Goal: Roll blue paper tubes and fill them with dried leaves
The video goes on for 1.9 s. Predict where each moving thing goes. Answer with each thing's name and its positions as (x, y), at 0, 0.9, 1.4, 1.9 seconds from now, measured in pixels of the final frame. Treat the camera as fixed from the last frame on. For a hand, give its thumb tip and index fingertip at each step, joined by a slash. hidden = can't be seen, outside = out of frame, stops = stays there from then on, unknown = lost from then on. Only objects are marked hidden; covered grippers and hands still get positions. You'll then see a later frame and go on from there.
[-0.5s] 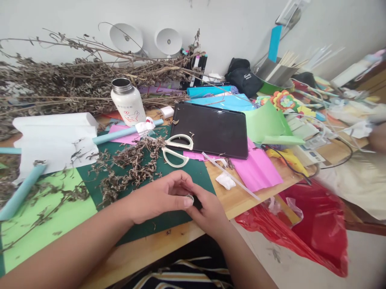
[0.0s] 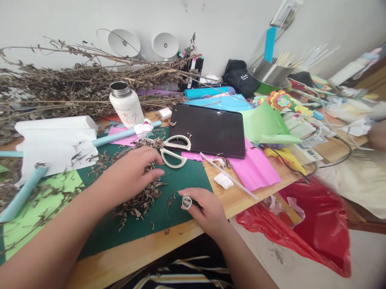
left hand: (166, 172)/(162, 169) (189, 203)/(181, 209) (184, 206)/(187, 198) (183, 199)/(184, 204)

